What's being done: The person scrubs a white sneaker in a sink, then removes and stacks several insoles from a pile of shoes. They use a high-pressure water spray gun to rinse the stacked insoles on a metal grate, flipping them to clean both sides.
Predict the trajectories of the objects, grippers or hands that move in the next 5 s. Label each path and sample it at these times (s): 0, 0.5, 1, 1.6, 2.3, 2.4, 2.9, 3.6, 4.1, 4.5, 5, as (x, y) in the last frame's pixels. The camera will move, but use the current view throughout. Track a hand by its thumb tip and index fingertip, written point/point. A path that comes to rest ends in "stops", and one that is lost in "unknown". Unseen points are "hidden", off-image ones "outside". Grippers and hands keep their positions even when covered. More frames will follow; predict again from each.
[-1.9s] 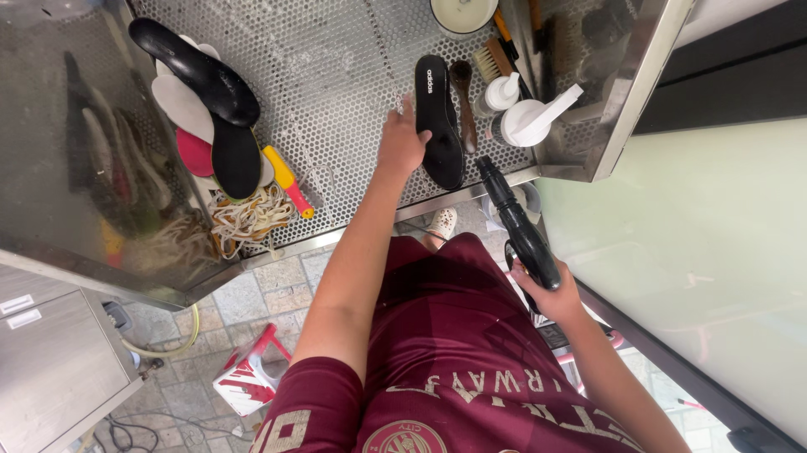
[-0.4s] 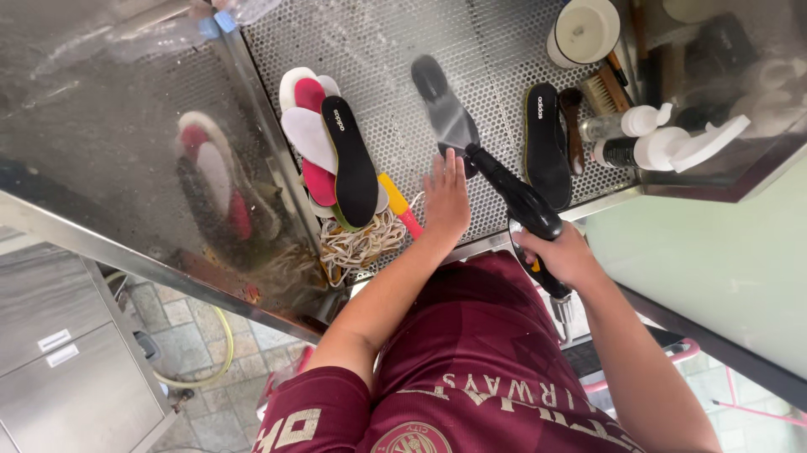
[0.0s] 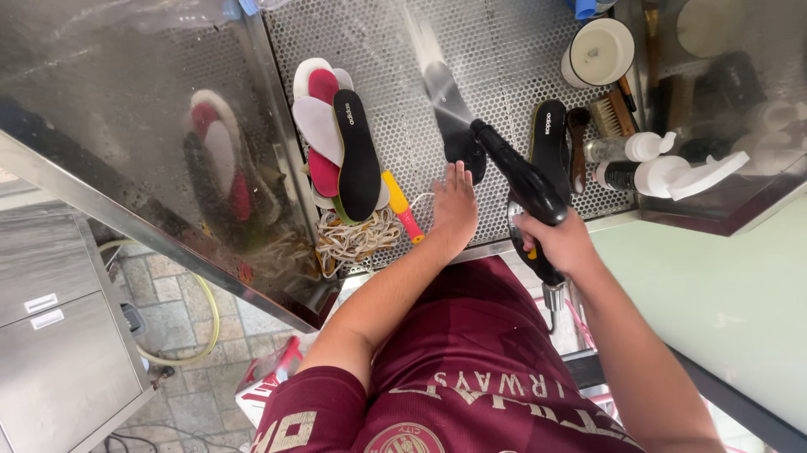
black spray gun: (532, 189) (529, 191) (562, 221) (569, 211) (543, 171) (549, 167) (561, 184) (669, 227) (646, 224) (583, 210) (563, 182)
glossy black insole: (454, 120) (449, 122) (453, 122) (458, 105) (452, 106) (451, 109) (454, 112) (561, 164) (541, 171) (556, 137) (556, 137)
black adidas insole: (357, 155) (357, 155) (357, 155) (357, 155) (357, 155) (357, 155) (357, 155) (357, 155) (357, 155) (357, 155) (387, 171)
left hand: (466, 202)/(464, 170) (466, 201)/(464, 170) (456, 120)/(469, 102) (465, 149)/(445, 113) (469, 197)/(477, 162) (468, 197)/(477, 162) (490, 166)/(458, 138) (527, 192)/(516, 159) (535, 123)/(531, 121) (413, 169)/(399, 143) (376, 177)/(374, 163)
right hand: (516, 221)/(522, 229) (518, 221)/(526, 227) (544, 251)/(547, 254) (554, 243)/(556, 247) (529, 197)/(539, 212) (532, 198)/(541, 209) (549, 217)/(549, 211) (644, 263)/(645, 249) (622, 258)/(623, 245) (584, 266)/(574, 227) (557, 230)/(553, 208)

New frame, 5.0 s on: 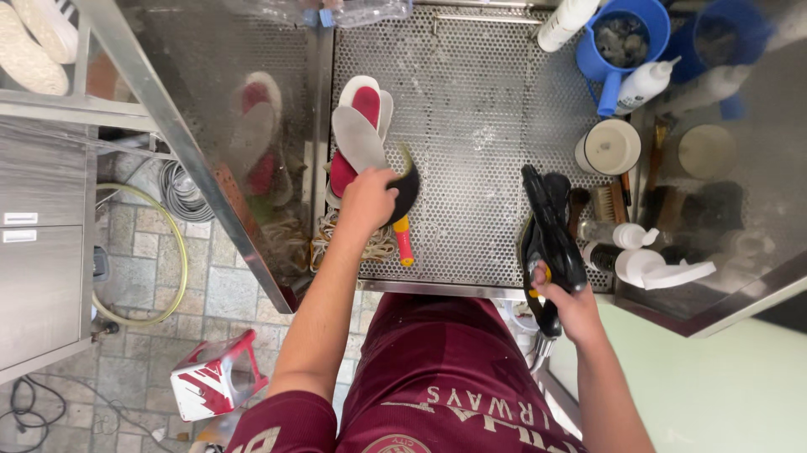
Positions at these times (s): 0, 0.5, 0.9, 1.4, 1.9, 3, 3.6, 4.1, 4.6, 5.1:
black spray gun: (556, 245) (550, 253) (568, 236) (565, 248) (542, 244) (549, 238) (567, 300) (548, 263) (533, 245) (535, 223)
black adidas insole: (403, 189) (500, 141) (505, 130) (506, 135) (497, 141) (494, 142) (501, 146) (473, 158) (473, 169) (474, 171)
left hand: (393, 191)/(395, 178) (477, 179)/(477, 167) (523, 183)/(519, 164) (498, 174)/(500, 156) (484, 231)/(491, 198) (479, 223)/(494, 197) (518, 155)/(512, 151) (467, 126)/(452, 128) (461, 231)/(477, 206) (468, 232)/(476, 207)
right hand: (540, 287)/(541, 266) (539, 282)/(538, 279) (552, 265)/(551, 264) (546, 275)/(546, 275) (526, 266)/(530, 276) (531, 262)/(533, 264) (547, 325)/(547, 324) (532, 293)/(534, 292) (518, 268)/(521, 278) (520, 246)/(522, 259)

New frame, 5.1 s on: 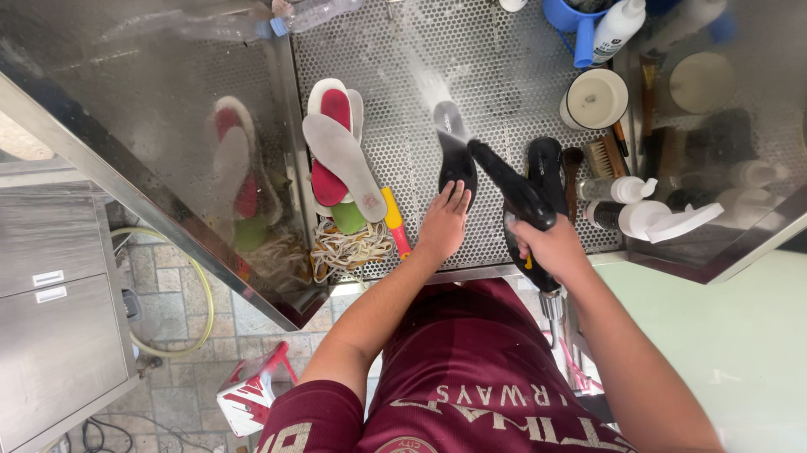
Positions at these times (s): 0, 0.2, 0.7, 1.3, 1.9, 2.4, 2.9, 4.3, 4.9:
black spray gun: (522, 198) (522, 200) (554, 238) (629, 275) (612, 268) (553, 239) (541, 215) (526, 206) (521, 191)
black adidas insole: (455, 154) (452, 150) (458, 157) (540, 196) (546, 173) stops
white insole with pink heel logo: (344, 166) (344, 166) (344, 166) (344, 166) (344, 166) (344, 150) (446, 138) (449, 125) (448, 124)
left hand: (463, 217)/(466, 189) (462, 217)/(465, 190) (464, 199)/(446, 164) (538, 179)/(539, 157) (522, 244)/(515, 238) (381, 187)/(355, 179) (455, 201)/(449, 173) (463, 202)/(469, 173) (462, 200)/(469, 172)
right hand: (511, 224)/(516, 237) (512, 226)/(518, 239) (542, 264)/(542, 263) (604, 303)/(602, 297) (591, 295)/(590, 288) (545, 286)/(547, 260) (529, 244)/(529, 239) (511, 229)/(517, 240) (506, 216)/(510, 225)

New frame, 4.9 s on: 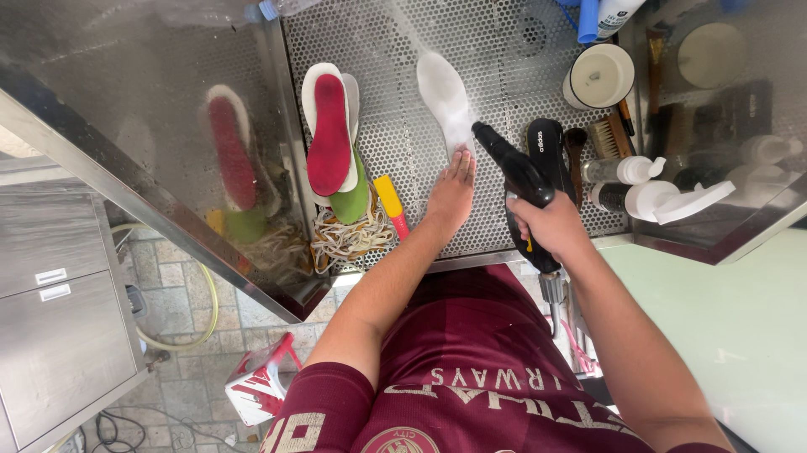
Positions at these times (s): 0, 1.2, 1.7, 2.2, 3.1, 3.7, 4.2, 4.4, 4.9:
black spray gun: (525, 175) (516, 162) (511, 148) (509, 154) (502, 160) (517, 147) (572, 222) (565, 211) (523, 188)
white insole with pink heel logo: (448, 107) (445, 110) (444, 110) (444, 107) (443, 106) (447, 108) (465, 102) (459, 102) (443, 118)
left hand: (464, 186)/(471, 157) (463, 193)/(471, 159) (463, 192)/(471, 158) (463, 192)/(471, 157) (463, 188)/(471, 157) (465, 177)/(472, 153) (464, 96)/(467, 89) (449, 103)/(435, 88) (471, 194)/(472, 162)
right hand: (510, 200)/(514, 210) (503, 190)/(509, 202) (498, 176)/(503, 188) (497, 185)/(503, 197) (492, 186)/(501, 199) (504, 181)/(506, 187) (555, 253)/(558, 253) (549, 245)/(551, 246) (511, 214)/(524, 234)

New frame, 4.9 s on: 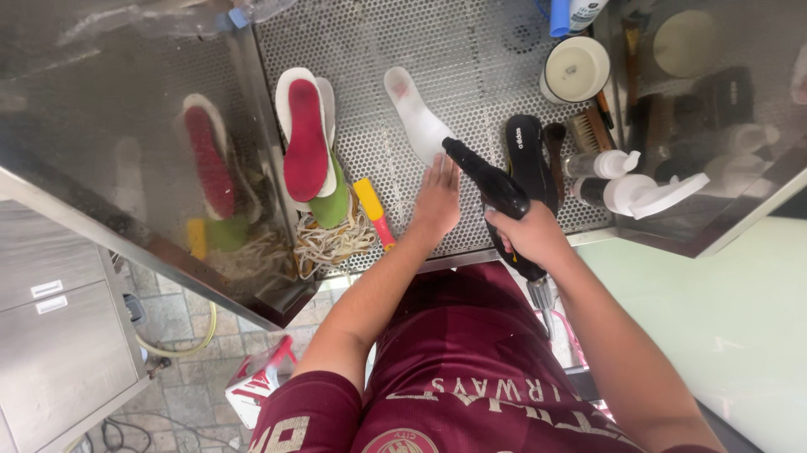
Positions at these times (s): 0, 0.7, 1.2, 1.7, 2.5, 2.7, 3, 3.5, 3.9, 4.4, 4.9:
black spray gun: (498, 186) (478, 161) (478, 166) (491, 174) (476, 154) (470, 145) (464, 143) (488, 171) (528, 220) (567, 289) (561, 251)
white insole with pink heel logo: (419, 118) (411, 119) (410, 120) (412, 120) (411, 118) (411, 120) (409, 119) (414, 122) (425, 120) (499, 157) (517, 169)
left hand: (453, 193)/(453, 160) (448, 194)/(453, 161) (443, 199)/(454, 161) (444, 199)/(454, 162) (442, 196)/(454, 161) (443, 196)/(453, 161) (447, 194)/(452, 164) (443, 199)/(453, 164) (434, 143)/(421, 120) (487, 174)/(475, 153) (338, 168)/(310, 154)
right hand: (488, 213)/(501, 232) (469, 188)/(480, 204) (469, 198)/(479, 211) (480, 202)/(490, 216) (466, 184)/(476, 200) (460, 175)/(470, 190) (455, 171)/(465, 184) (478, 203)/(483, 207) (511, 249)/(517, 249) (540, 309)/(542, 302) (548, 293)/(555, 261)

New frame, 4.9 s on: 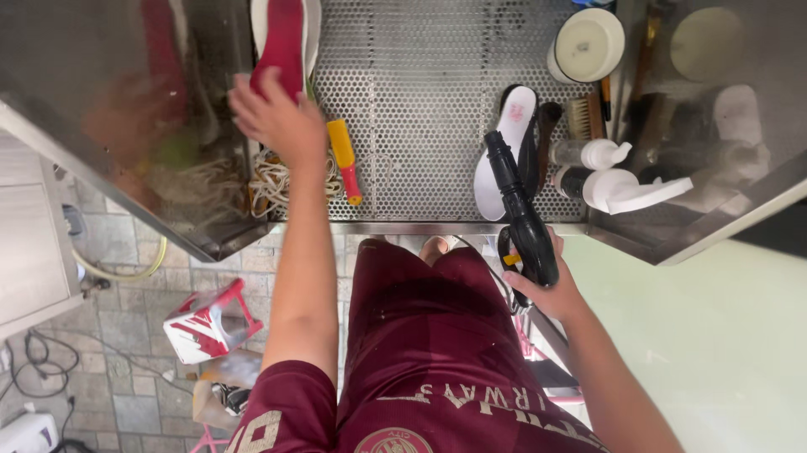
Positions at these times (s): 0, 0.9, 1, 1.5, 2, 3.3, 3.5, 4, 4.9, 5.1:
black spray gun: (527, 233) (498, 200) (492, 199) (479, 171) (469, 148) (464, 133) (492, 165) (507, 211) (472, 158) (470, 147)
red insole: (282, 44) (418, 78) (418, 76) (414, 72) (413, 73) (415, 75) (415, 76) (415, 102) (416, 80) (417, 78)
left hand: (310, 100)/(279, 75) (434, 162)/(426, 132) (437, 172)/(437, 133) (421, 182)/(440, 133) (422, 179)/(440, 134) (424, 171)/(439, 133) (424, 154)/(433, 122) (406, 70)/(418, 53) (416, 161)/(422, 127) (416, 158)/(422, 125)
right hand: (505, 273)/(519, 242) (479, 228)/(483, 234) (472, 224)/(476, 232) (459, 197)/(464, 217) (452, 178)/(458, 190) (451, 166)/(453, 171) (473, 198)/(475, 197) (485, 238)/(488, 241) (454, 185)/(460, 205) (451, 173)/(455, 190)

